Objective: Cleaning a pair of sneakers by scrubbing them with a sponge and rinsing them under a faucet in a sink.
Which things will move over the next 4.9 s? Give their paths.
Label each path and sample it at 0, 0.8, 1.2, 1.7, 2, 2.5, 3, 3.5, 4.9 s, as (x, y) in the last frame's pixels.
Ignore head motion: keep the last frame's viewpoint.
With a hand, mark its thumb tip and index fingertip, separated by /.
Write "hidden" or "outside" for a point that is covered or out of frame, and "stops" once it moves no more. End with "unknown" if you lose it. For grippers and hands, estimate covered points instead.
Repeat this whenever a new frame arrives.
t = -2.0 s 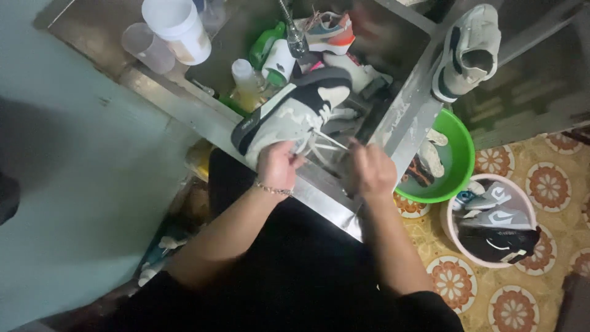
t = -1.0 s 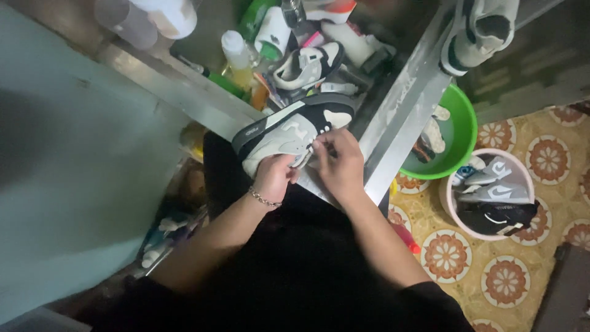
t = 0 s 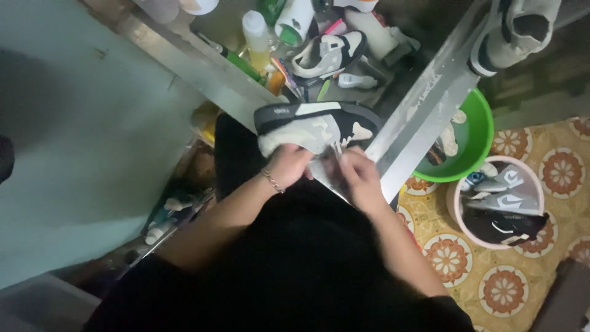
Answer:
gray, black and white sneaker: (316, 129) (327, 121) (326, 138) (324, 152) (328, 148) (330, 154) (343, 122) (344, 90) (337, 86)
white shoelace: (338, 148) (392, 121) (459, 143) (417, 186) (368, 158) (354, 152) (372, 128) (378, 105) (381, 93)
left hand: (319, 148)/(318, 154) (328, 129)/(318, 119) (322, 142)/(321, 139) (316, 152)/(303, 146) (321, 151)/(316, 143) (347, 167)/(339, 162) (350, 146)/(336, 132) (355, 125)/(346, 100) (352, 116)/(346, 109)
right hand: (338, 160)/(339, 177) (410, 147)/(416, 134) (513, 129)/(509, 116) (587, 157)/(578, 180) (463, 168)/(477, 165) (357, 152)/(357, 150) (371, 137)/(377, 132) (381, 114)/(389, 112) (373, 102)/(376, 105)

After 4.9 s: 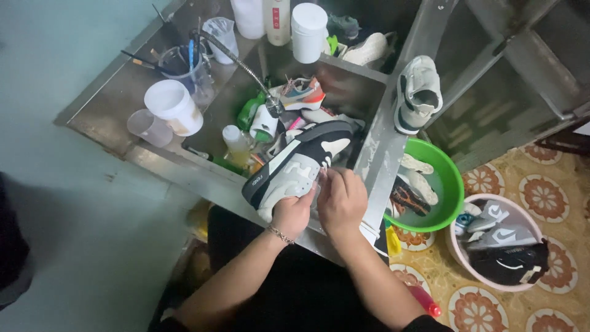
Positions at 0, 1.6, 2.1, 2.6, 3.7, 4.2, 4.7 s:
gray, black and white sneaker: (297, 166) (289, 179) (278, 174) (303, 195) (299, 204) (291, 191) (297, 190)
white shoelace: (326, 164) (354, 198) (370, 204) (331, 199) (327, 209) (323, 208) (358, 201)
left hand: (313, 186)/(310, 182) (296, 207)/(290, 198) (290, 200)/(287, 206) (316, 217)/(311, 207) (310, 221)/(300, 222) (305, 200)/(299, 189) (316, 193)/(309, 193)
right hand: (322, 172)/(326, 174) (410, 184)/(399, 206) (438, 210)/(443, 226) (324, 199)/(330, 192) (321, 211)/(326, 216) (333, 205)/(329, 218) (380, 222)/(378, 173)

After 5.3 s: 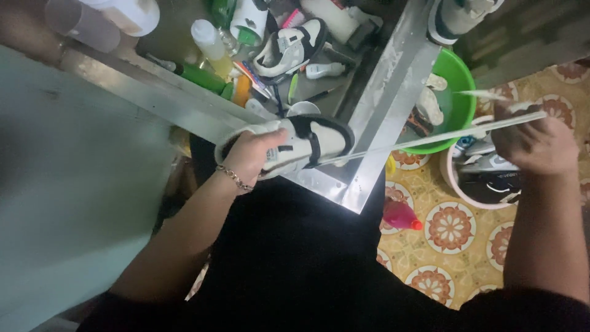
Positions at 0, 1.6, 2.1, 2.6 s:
gray, black and white sneaker: (288, 145) (284, 124) (331, 53) (331, 53)
white shoelace: (438, 138) hidden (454, 184) (424, 147)
left hand: (287, 131)/(285, 143) (289, 132)/(277, 114) (412, 137)/(402, 80) (359, 137)/(358, 153)

